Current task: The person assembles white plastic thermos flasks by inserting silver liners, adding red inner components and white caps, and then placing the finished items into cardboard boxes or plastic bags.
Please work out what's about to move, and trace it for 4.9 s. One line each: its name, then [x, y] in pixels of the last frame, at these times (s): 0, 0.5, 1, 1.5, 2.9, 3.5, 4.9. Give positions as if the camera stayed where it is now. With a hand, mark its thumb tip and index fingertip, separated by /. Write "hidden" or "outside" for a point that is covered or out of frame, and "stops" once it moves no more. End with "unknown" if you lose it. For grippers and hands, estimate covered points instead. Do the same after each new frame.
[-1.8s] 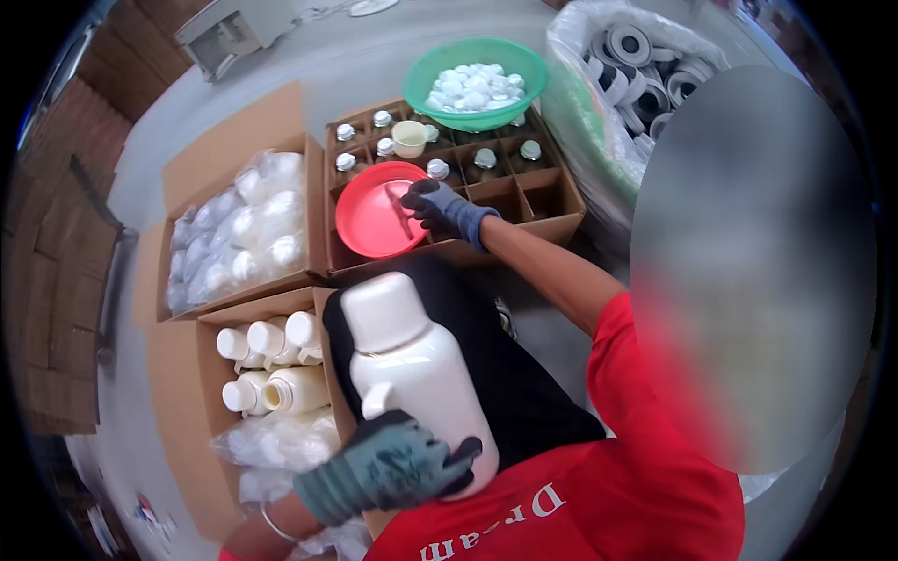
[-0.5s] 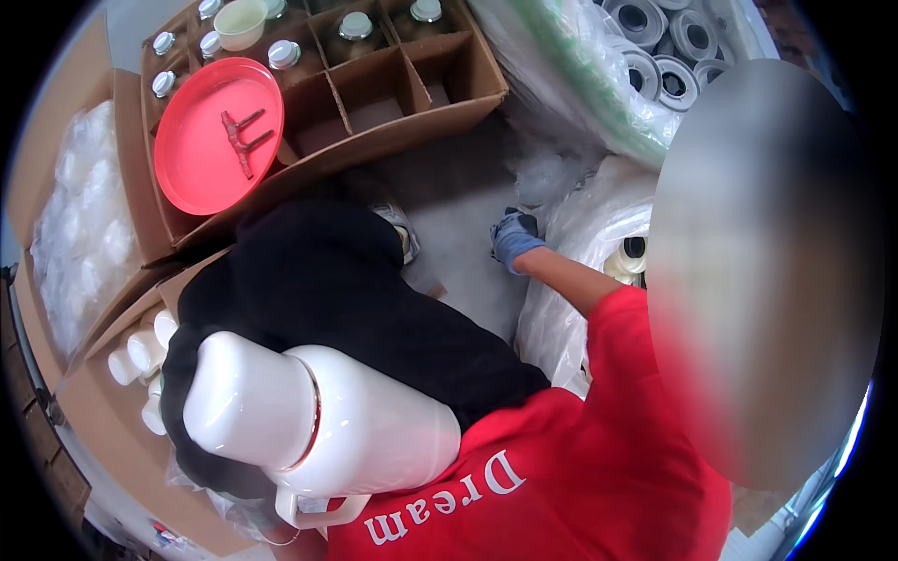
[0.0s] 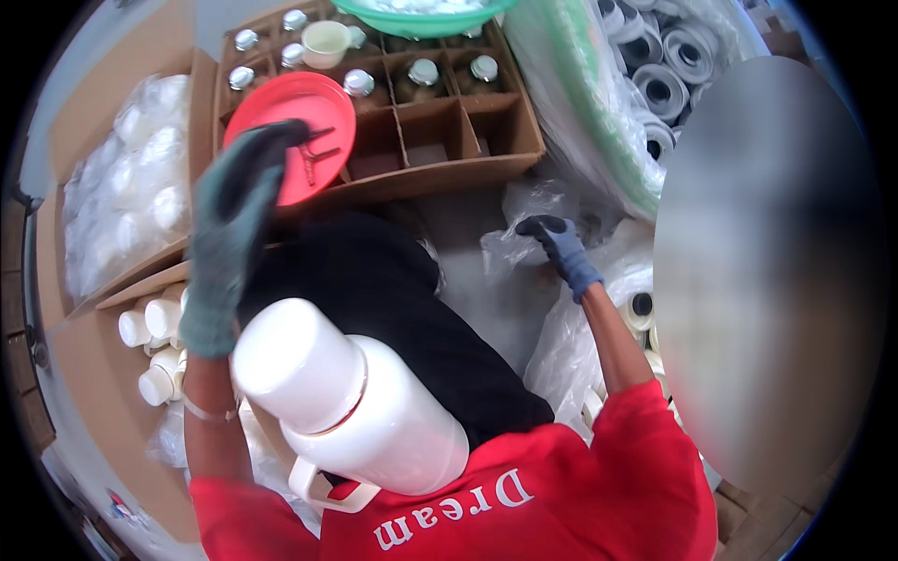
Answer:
white thermos flask with handle: [362, 407] [362, 407] [362, 407] [387, 407] [214, 396] stops
clear plastic bag: [516, 241] [394, 168] [301, 319] [402, 373] [211, 392] stops
white thermos flask with handle: [206, 375] [206, 375] [206, 375] [206, 375] [200, 356] [132, 391] [337, 403]
silver glass liner with white stopper: [481, 74] [481, 74] [481, 74] [481, 74] [481, 74] [481, 74] [495, 60]
left hand: [277, 168]/[283, 133] [322, 136]/[338, 134] [312, 496]/[317, 467] [338, 443]/[303, 401] [209, 380]/[188, 359] [177, 516]/[95, 480] [348, 241]/[368, 154]
right hand: [530, 230]/[521, 229] [434, 158]/[444, 108] [463, 348]/[457, 332] [513, 445]/[500, 438] [287, 375]/[259, 367] [225, 281]/[228, 209] [521, 71]/[529, 39]

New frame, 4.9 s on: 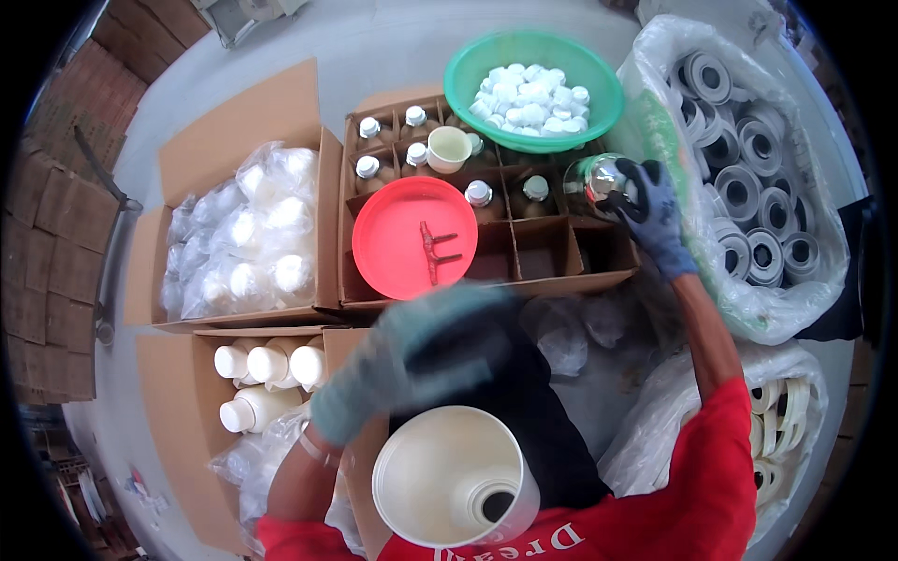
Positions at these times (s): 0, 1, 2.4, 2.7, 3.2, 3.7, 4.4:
white thermos flask with handle: [457, 480] [453, 506] [431, 401] [453, 447] [485, 441] [446, 451] [474, 423]
silver glass liner with white stopper: [596, 184] [345, 475] [499, 388] [493, 458] [540, 430] [506, 481] [558, 419]
left hand: [484, 365]/[506, 300] [336, 481]/[301, 411] [448, 393]/[439, 366] [444, 395]/[434, 370] [446, 372]/[437, 349] [439, 391]/[430, 370] [444, 374]/[437, 357]
right hand: [619, 196]/[625, 163] [553, 521]/[545, 481] [391, 559]/[379, 420] outside/[318, 543] outside outside outside

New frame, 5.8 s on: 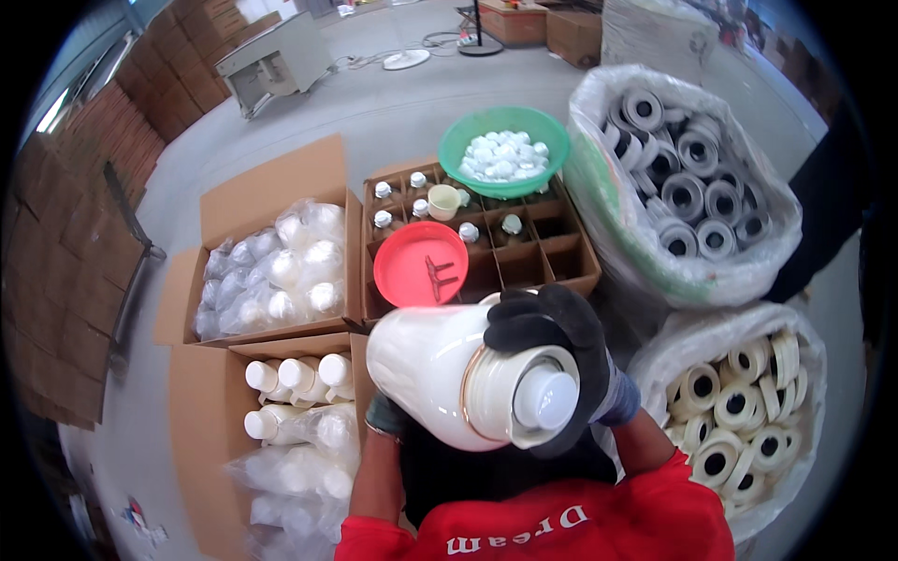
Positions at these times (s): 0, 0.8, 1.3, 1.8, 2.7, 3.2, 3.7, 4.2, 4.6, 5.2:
white thermos flask with handle: [452, 376] [495, 430] [489, 430] [489, 430] [495, 435] [496, 444] [499, 441] [488, 430] [527, 460] [512, 430]
silver glass liner with white stopper: [540, 397] [488, 380] [482, 392] [474, 408] hidden hidden hidden hidden hidden hidden
cream base ring with black centre: hidden [706, 386] [617, 317] [443, 278] [480, 386] [477, 397] [485, 403] [474, 395] [593, 443] [613, 385]
left hand: [434, 354]/[432, 349] [484, 387]/[482, 369] [600, 390]/[612, 289] [419, 302]/[437, 276] [461, 444]/[482, 378] [491, 452]/[477, 388] [453, 436]/[459, 400] [459, 402]/[467, 391] [476, 392]/[482, 381] [456, 365]/[464, 355]
right hand: [519, 450]/[546, 290] [689, 403]/[697, 392] [673, 302]/[652, 298] [480, 312]/[482, 257] [502, 345]/[482, 347] [473, 347]/[449, 357] [459, 377]/[446, 367] [477, 384]/[457, 367] [592, 452]/[608, 429] [593, 467]/[576, 389]

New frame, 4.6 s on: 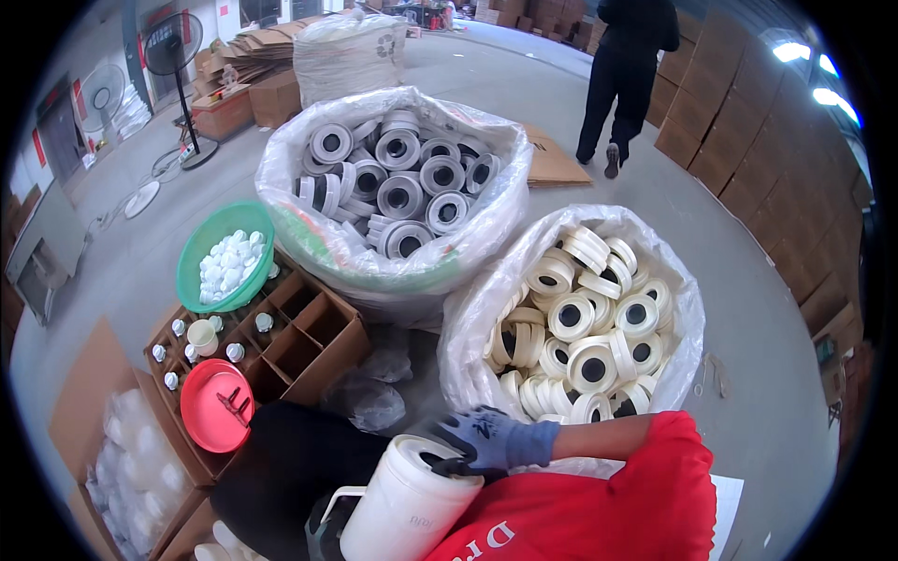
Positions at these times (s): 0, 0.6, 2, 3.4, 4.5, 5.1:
red two-pronged wrench: [234, 407] [234, 407] [234, 407] [239, 403] [291, 467] [216, 398]
white thermos flask with handle: [407, 508] [348, 502] [334, 463] [329, 537] [380, 512] outside
cream base ring with black centre: [436, 461] [340, 436] [353, 411] [282, 522] [333, 477] [257, 560]
left hand: [302, 490]/[304, 477] [263, 481]/[267, 468] [284, 501]/[274, 480] outside outside/[321, 541] outside
right hand: [437, 471]/[443, 440] [389, 506]/[302, 461] [350, 417]/[314, 375] [237, 412]/[233, 391] [299, 482]/[289, 459] [215, 403]/[217, 389]

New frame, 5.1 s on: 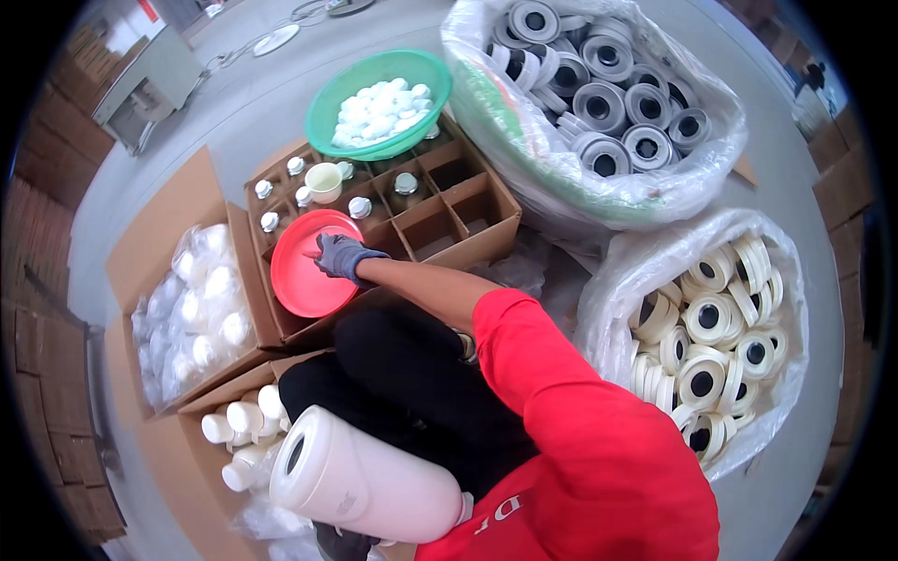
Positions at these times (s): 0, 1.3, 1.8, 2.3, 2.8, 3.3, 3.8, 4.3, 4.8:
red two-pronged wrench: [314, 255] [335, 258] stops
white thermos flask with handle: [368, 481] [269, 409] [279, 364] [289, 406] [395, 432] [416, 455] [411, 447] [427, 451] [427, 451]
cream base ring with black centre: [297, 457] [158, 401] [176, 382] [187, 439] [434, 540] hidden hidden hidden hidden
white cup lid: [324, 182] [331, 178] [388, 322] [415, 362] [359, 294] [345, 407] [346, 410] [355, 398] [355, 398]
clear plastic bag: hidden hidden hidden hidden [467, 327] [467, 327] [490, 304] [405, 246] [282, 421]
left hand: [339, 511]/[320, 487] [350, 418]/[293, 411] [256, 430]/[270, 424] [302, 467]/[297, 425] [317, 440]/[291, 408] [310, 509]/[313, 482] [289, 383]/[317, 397] [405, 289]/[407, 279] [286, 358]/[269, 341]
right hand: [312, 260]/[319, 244] [337, 195]/[340, 182] [427, 335]/[390, 314] [430, 419]/[394, 349] [321, 301]/[300, 302] [438, 276]/[457, 299] [471, 320]/[478, 324] [456, 271]/[445, 259] [446, 306]/[431, 273]

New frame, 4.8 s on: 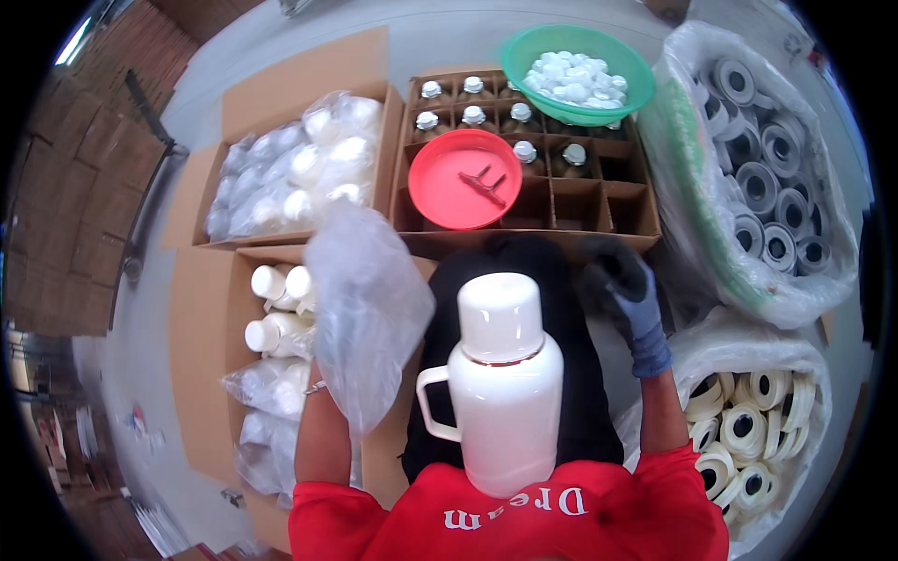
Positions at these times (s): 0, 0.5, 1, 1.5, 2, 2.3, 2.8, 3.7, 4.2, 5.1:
white thermos flask with handle: [505, 403] [505, 403] [505, 403] [505, 403] [505, 403] [505, 403] [488, 397] [287, 355] [302, 348] [307, 355]
white cup lid: [501, 316] [501, 316] [501, 316] [501, 316] [501, 316] [501, 316] [472, 315] [271, 350] [294, 344] [301, 355]
clear plastic bag: [362, 309] [316, 149] [399, 198] [392, 221] [473, 321] [476, 309] [490, 384] [287, 355] [305, 348] [308, 356]
white cup lid: [261, 335] [261, 335] [261, 335] [261, 335] [261, 335] [261, 335] [261, 335] [261, 335] [271, 340] [441, 190]
white thermos flask with handle: [285, 335] [285, 335] [285, 335] [285, 335] [285, 335] [285, 335] [285, 335] [285, 335] [284, 340] [263, 339]
left hand: [401, 250]/[386, 227] [381, 184]/[328, 147] [381, 242]/[335, 222] [399, 234]/[400, 218] [404, 406]/[410, 399] [401, 400]/[406, 385] [427, 395]/[423, 353] [326, 371]/[323, 369] [272, 353]/[258, 345] [264, 342]/[236, 324]
right hand: [591, 278]/[590, 242] [374, 222]/[381, 130] [484, 151]/[470, 144] [431, 218]/[424, 161] [577, 404]/[567, 393] [569, 406]/[560, 383] [580, 472]/[566, 456] [289, 365]/[251, 332] [325, 385]/[304, 365] [426, 183]/[419, 171]

